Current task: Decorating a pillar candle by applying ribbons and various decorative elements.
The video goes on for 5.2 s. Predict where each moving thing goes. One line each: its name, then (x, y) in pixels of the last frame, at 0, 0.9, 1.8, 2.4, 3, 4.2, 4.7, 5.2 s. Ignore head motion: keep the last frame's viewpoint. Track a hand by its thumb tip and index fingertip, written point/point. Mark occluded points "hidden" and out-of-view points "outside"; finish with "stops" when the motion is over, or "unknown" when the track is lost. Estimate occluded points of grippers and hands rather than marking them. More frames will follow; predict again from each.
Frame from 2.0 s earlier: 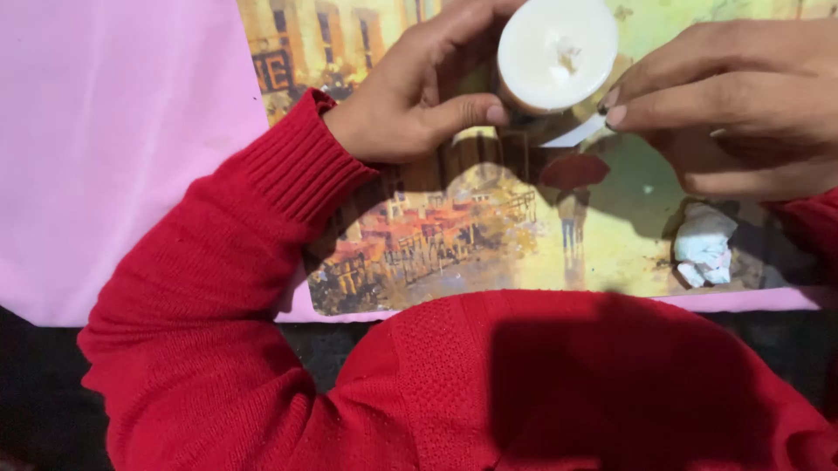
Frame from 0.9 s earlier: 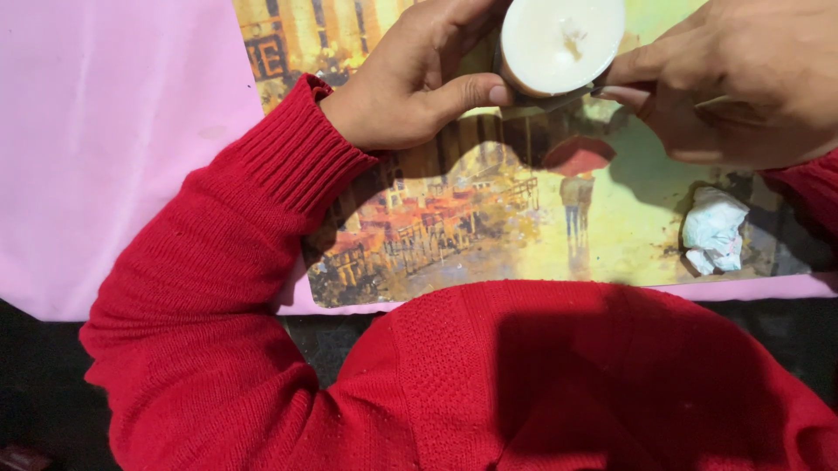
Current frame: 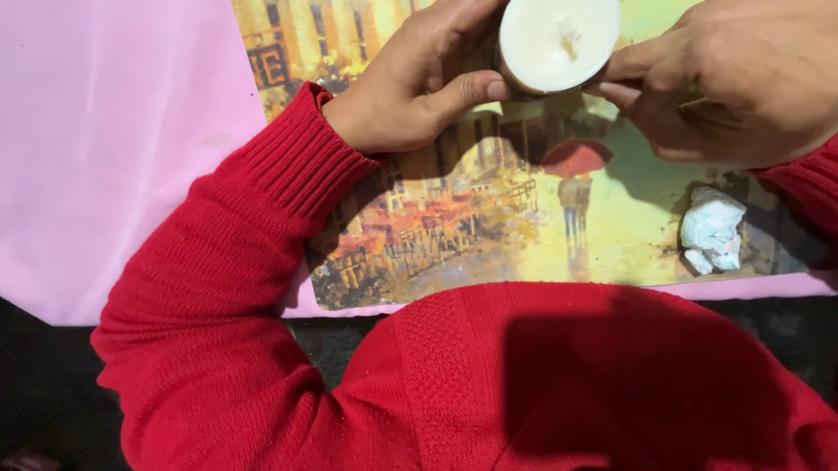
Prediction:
small paper picture cutout: (555, 96) (555, 98) (553, 98) (547, 100) (544, 95) (547, 87) (540, 78) (538, 71)
left hand: (509, 82)/(542, 7) (509, 87)/outside (512, 90)/outside (518, 101)/(504, 93) (522, 106)/(510, 99) (524, 92)/outside (509, 81)/outside (508, 76)/outside
right hand: (608, 108)/(681, 119) (628, 136)/(689, 127) (607, 112)/(667, 115) (601, 89)/(644, 101) (586, 61)/(653, 89) (610, 59)/(679, 85) (605, 50)/(667, 84) (619, 54)/(679, 76)

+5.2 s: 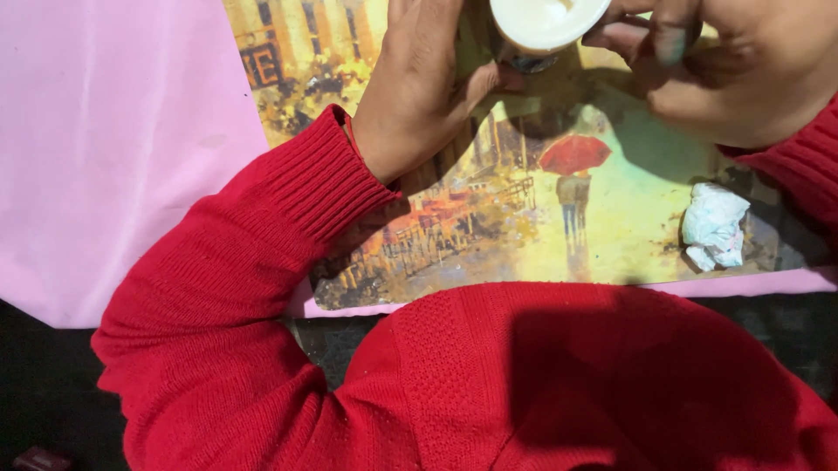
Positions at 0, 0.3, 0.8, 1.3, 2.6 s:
left hand: (502, 69)/outside (504, 69)/outside (510, 73)/(487, 59) (520, 124)/(504, 64) (532, 137)/(513, 69)
right hand: (615, 43)/(677, 65) (588, 67)/(673, 74) (577, 23)/(670, 78) (583, 18)/(676, 72) (630, 14)/(620, 33)

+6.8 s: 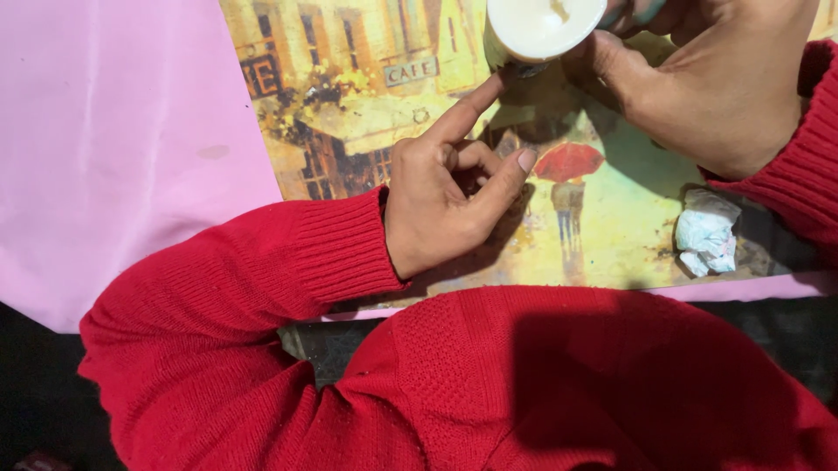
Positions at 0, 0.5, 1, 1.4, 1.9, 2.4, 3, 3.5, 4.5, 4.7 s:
white pillar candle: (545, 18) (549, 11) (548, 9) (548, 10) (548, 8) (547, 8) (548, 8) (547, 9) outside outside
right hand: (580, 19)/(620, 4) (591, 17)/(650, 30) (595, 15)/(652, 24) (595, 18)/(649, 20) (596, 16)/(646, 19) (594, 14)/(648, 17) (594, 14)/(647, 19) (593, 13)/(649, 19) (596, 10)/(648, 15) (601, 16)/(648, 17)

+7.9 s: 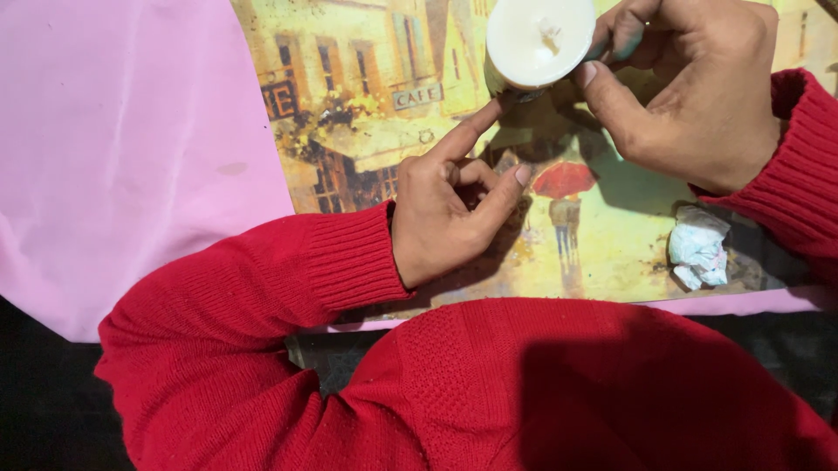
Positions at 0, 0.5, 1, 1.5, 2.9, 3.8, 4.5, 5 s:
right hand: (584, 57)/(625, 57) (585, 56)/(624, 56) (588, 57)/(625, 52) (577, 75)/(610, 61) (595, 57)/(628, 48) stops

